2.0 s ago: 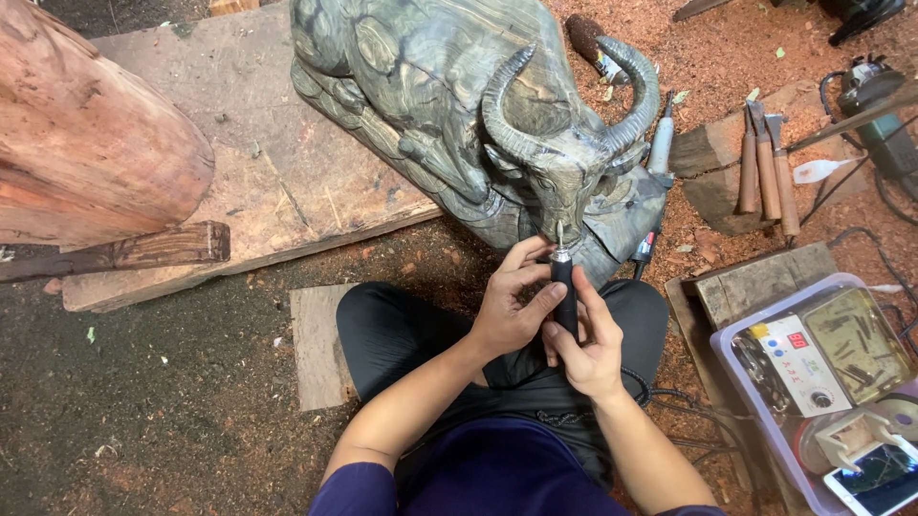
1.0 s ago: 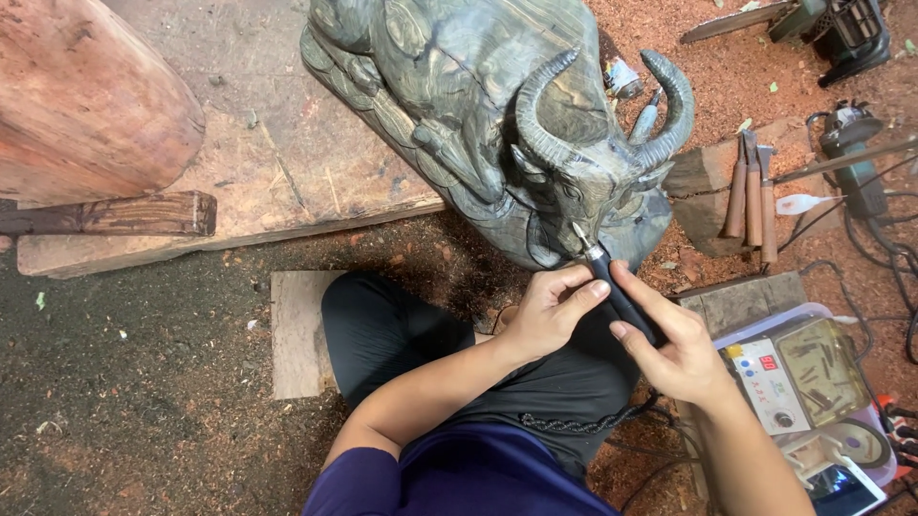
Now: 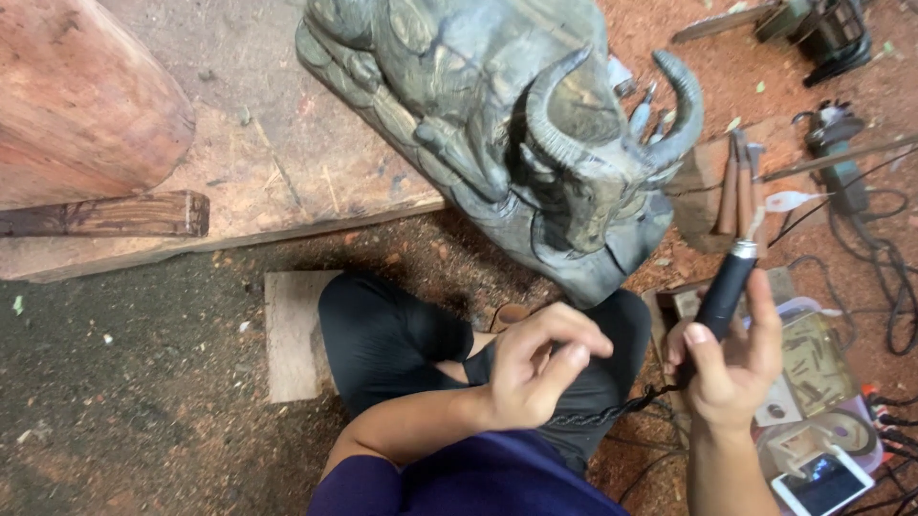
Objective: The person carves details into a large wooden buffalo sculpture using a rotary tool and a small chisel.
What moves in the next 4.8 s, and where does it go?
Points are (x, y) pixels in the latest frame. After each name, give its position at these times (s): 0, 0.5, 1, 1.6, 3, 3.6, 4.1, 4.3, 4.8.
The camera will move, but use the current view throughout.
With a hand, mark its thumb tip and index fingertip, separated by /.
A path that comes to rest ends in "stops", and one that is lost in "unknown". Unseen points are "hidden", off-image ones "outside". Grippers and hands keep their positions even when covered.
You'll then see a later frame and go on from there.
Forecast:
black handheld rotary carving tool: (719, 304) (684, 323) (635, 314) (542, 289) (550, 302) (574, 317) (585, 315) (584, 315) (640, 325)
left hand: (583, 344)/(597, 348) outside (610, 324)/(612, 309) (564, 256)/(570, 258) (582, 273)/(575, 278) (578, 296)/(587, 291) (590, 292)/(598, 288) (588, 290)/(594, 287) (637, 302)/(654, 292)
right hand: (694, 327)/(760, 278) (660, 346)/(678, 316) (611, 332)/(616, 305) (508, 298)/(503, 286) (522, 311)/(513, 299) (565, 337)/(547, 322) (578, 338)/(556, 321) (575, 339)/(555, 321) (633, 349)/(653, 321)

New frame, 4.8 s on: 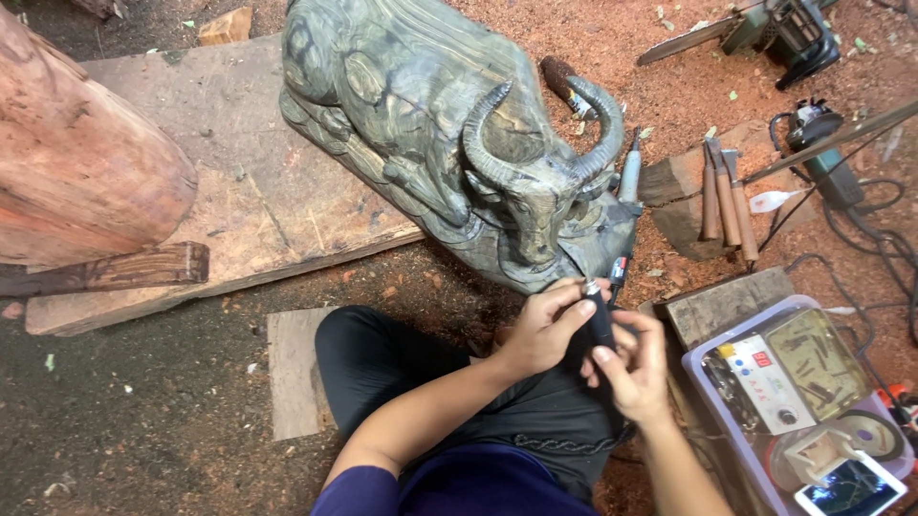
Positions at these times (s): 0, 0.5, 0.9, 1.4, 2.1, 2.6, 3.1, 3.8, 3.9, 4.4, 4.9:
black handheld rotary carving tool: (600, 327) (631, 256) (636, 249) (677, 297) (651, 325) (644, 320) (689, 281) (665, 294) (659, 297) (605, 326) (706, 309)
gray-green wooden buffalo sculpture: (448, 136) (448, 136) (448, 136) (448, 136) (493, 126) (495, 131) (487, 143) (412, 175) stops
left hand: (589, 303)/(606, 294) (603, 233)/(623, 220) (612, 224)/(632, 213) (523, 297)/(535, 293) (358, 20)/outside outside (330, 50)/(308, 46) outside/(547, 364) outside/(592, 382) outside/(644, 405) (584, 319)/(596, 299)
right hand: (598, 351)/(615, 322) (629, 276)/(626, 236) (632, 268)/(633, 229) (642, 307)/(655, 289) (613, 314)/(638, 286) (600, 307)/(636, 282) (642, 281)/(652, 252) (652, 317)/(686, 270) unknown

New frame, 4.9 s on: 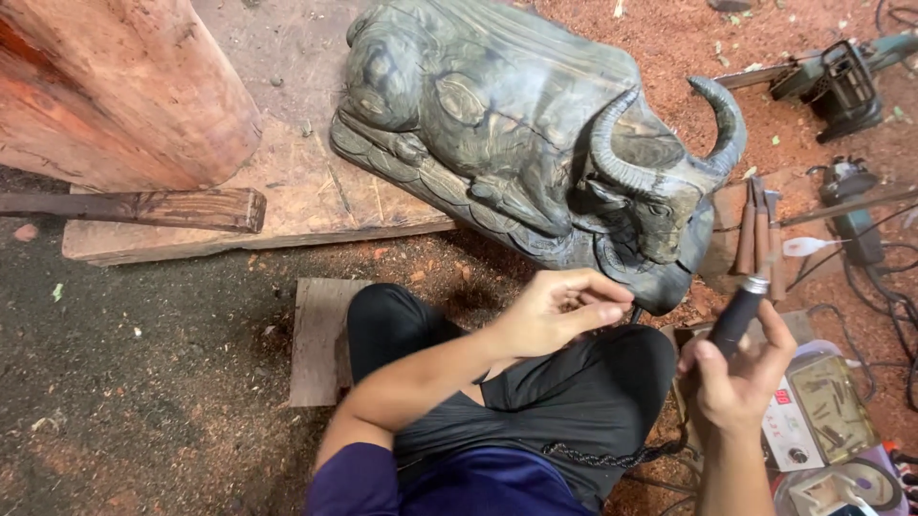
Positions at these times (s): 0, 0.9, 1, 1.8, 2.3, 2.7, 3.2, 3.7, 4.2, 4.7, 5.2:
black handheld rotary carving tool: (730, 327) (616, 325) (614, 335) (623, 311) (622, 306) (621, 306) (618, 300) (610, 310) (607, 299) (608, 302) (597, 294)
left hand: (618, 315)/(632, 298) (603, 264)/(635, 265) (605, 267)/(640, 275) (633, 234)/(639, 240) (634, 227)/(642, 231) (629, 237)/(651, 244) (638, 226)/(674, 241) (633, 233)/(620, 254) (647, 239)/(623, 258) (624, 217)/(601, 244) (624, 205)/(620, 236)
right hand: (697, 343)/(746, 313) (618, 345)/(611, 281) (624, 360)/(616, 298) (598, 296)/(599, 270) (595, 296)/(598, 268) (595, 291)/(598, 264) (600, 288)/(607, 259) (571, 301)/(577, 293) (570, 277)/(579, 280) (576, 285)/(584, 294) (567, 277)/(577, 284)

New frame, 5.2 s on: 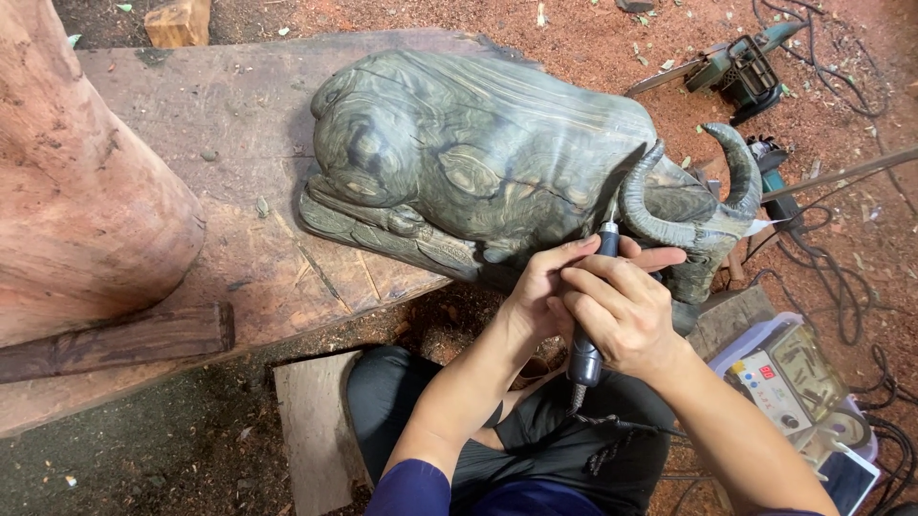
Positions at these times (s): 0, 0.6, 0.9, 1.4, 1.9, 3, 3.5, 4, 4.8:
black handheld rotary carving tool: (594, 307) (598, 299) (596, 298) (637, 345) (663, 317) (648, 308) (626, 299) (622, 303) (684, 367)
left hand: (605, 216)/(608, 248) (600, 209)/(596, 244) (602, 208)/(585, 244) (603, 277)/(635, 278) (625, 248)/(660, 249) (634, 237)/(667, 239) (638, 226)/(648, 245) (630, 227)/(650, 240) (644, 310)/(673, 300)
right hand: (559, 293)/(568, 298) (563, 288)/(570, 295) (567, 288)/(569, 293) (605, 357)/(613, 308) (638, 313)/(637, 279) (622, 304)/(627, 275) (598, 294)/(606, 267) (594, 296)/(602, 268) (657, 397)/(649, 333)

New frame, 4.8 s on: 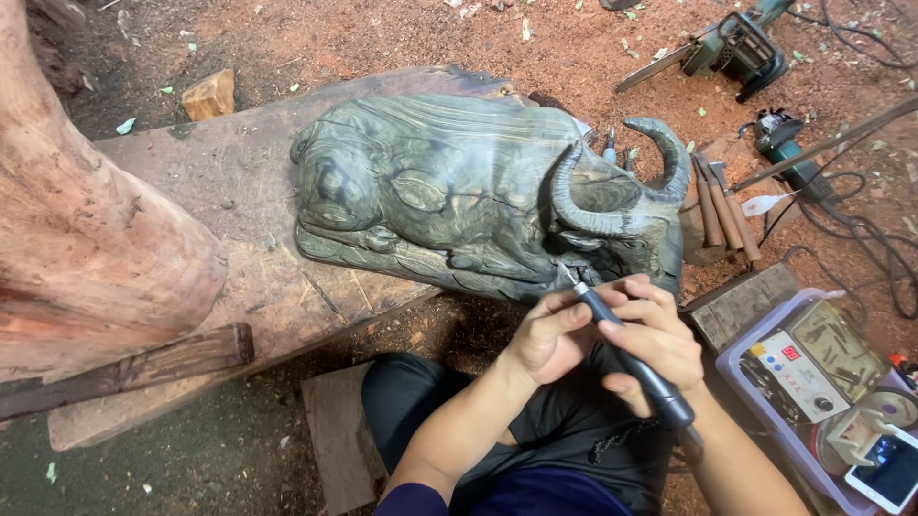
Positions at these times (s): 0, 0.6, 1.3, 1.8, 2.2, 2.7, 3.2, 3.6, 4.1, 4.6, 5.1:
black handheld rotary carving tool: (634, 355) (705, 298) (706, 304) (696, 311) (708, 307) (714, 303) (721, 303) (724, 298) (725, 296) (723, 322) (698, 322)
left hand: (594, 304)/(623, 291) (626, 278)/(647, 253) (627, 279)/(650, 256) (618, 283)/(643, 260) (625, 282)/(649, 259) (631, 282)/(655, 258) (638, 282)/(660, 258) (643, 283)/(663, 257) (643, 283)/(662, 256) (638, 296)/(660, 273) (620, 289)/(644, 271)
right hand: (607, 386)/(598, 326) (689, 305)/(660, 279) (685, 312)/(660, 283) (672, 318)/(650, 289) (686, 318)/(660, 289) (695, 316)/(668, 284) (704, 314)/(675, 283) (713, 310)/(682, 278) (715, 308)/(682, 277) (728, 362)/(673, 303) (677, 339)/(653, 302)

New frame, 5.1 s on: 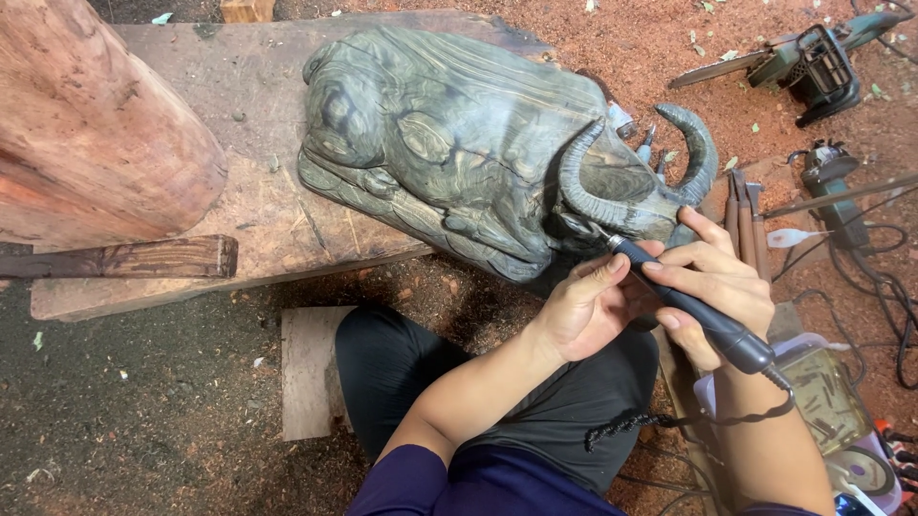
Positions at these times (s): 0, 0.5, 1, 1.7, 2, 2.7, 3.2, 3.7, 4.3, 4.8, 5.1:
black handheld rotary carving tool: (693, 305) (687, 305) (671, 304) (664, 351) (643, 333) (621, 323) (609, 337) (587, 331) (583, 360) (690, 349) (662, 325)
left hand: (623, 261)/(653, 249) (619, 260)/(652, 246) (613, 258)/(647, 245) (629, 282)/(660, 285) (626, 261)/(641, 257) (608, 256)/(618, 257) (600, 268)/(606, 274) (580, 260)/(587, 268) (585, 305)/(614, 316) (583, 298)/(593, 291) (420, 94)/(422, 69)
right hand: (667, 313)/(652, 274) (660, 319)/(646, 276) (639, 315)/(633, 278) (616, 341)/(629, 305) (601, 314)/(608, 269) (582, 299)/(593, 260) (573, 306)/(584, 273) (551, 298)/(560, 267) (583, 391)/(590, 329) (657, 350)/(673, 341) (632, 307)/(651, 304)

